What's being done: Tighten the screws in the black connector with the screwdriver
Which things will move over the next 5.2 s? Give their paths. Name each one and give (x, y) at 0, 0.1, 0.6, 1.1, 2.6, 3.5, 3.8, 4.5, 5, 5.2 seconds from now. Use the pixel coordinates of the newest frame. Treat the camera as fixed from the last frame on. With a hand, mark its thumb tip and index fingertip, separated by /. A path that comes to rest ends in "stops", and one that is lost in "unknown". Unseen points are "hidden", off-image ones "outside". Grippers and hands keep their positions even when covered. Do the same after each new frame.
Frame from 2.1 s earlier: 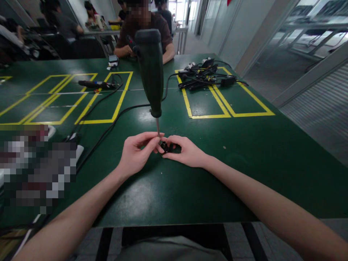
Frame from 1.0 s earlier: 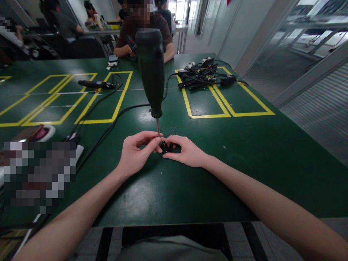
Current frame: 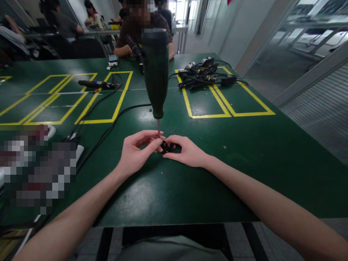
screwdriver with dark green handle: (157, 86) (157, 86) (155, 84) (156, 83) (152, 83) (149, 83) (149, 83) (153, 85) (156, 88) (157, 88)

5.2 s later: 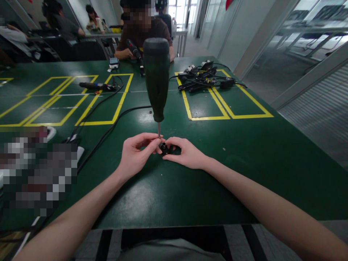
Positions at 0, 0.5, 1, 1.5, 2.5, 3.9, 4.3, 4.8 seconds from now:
screwdriver with dark green handle: (158, 91) (150, 92) (153, 93) (156, 95) (155, 94) (158, 99) (160, 96) (154, 96)

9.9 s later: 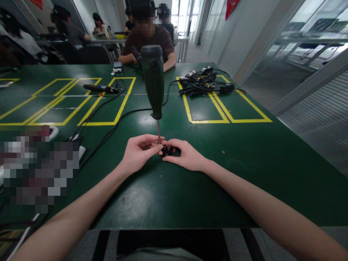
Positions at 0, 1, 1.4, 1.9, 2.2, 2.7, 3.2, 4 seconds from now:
left hand: (165, 148)/(164, 141) (164, 148)/(164, 141) (164, 147)/(162, 143) (164, 146)/(162, 142) (163, 139)/(164, 136) (162, 139)/(163, 136) (160, 137)/(161, 131) (161, 139)/(162, 132)

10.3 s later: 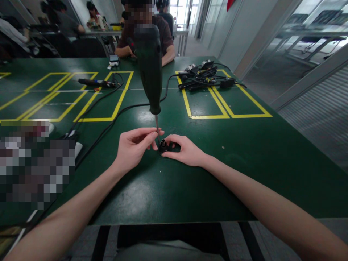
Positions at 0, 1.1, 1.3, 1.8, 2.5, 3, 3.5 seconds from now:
screwdriver with dark green handle: (152, 81) (151, 80) (149, 80) (152, 82) (154, 85) (156, 88) (149, 90)
left hand: (160, 133)/(161, 132) (159, 135)/(161, 131) (159, 134)/(161, 130) (158, 134)/(162, 130) (159, 132)/(160, 128) (159, 129)/(160, 124) (161, 126)/(158, 127)

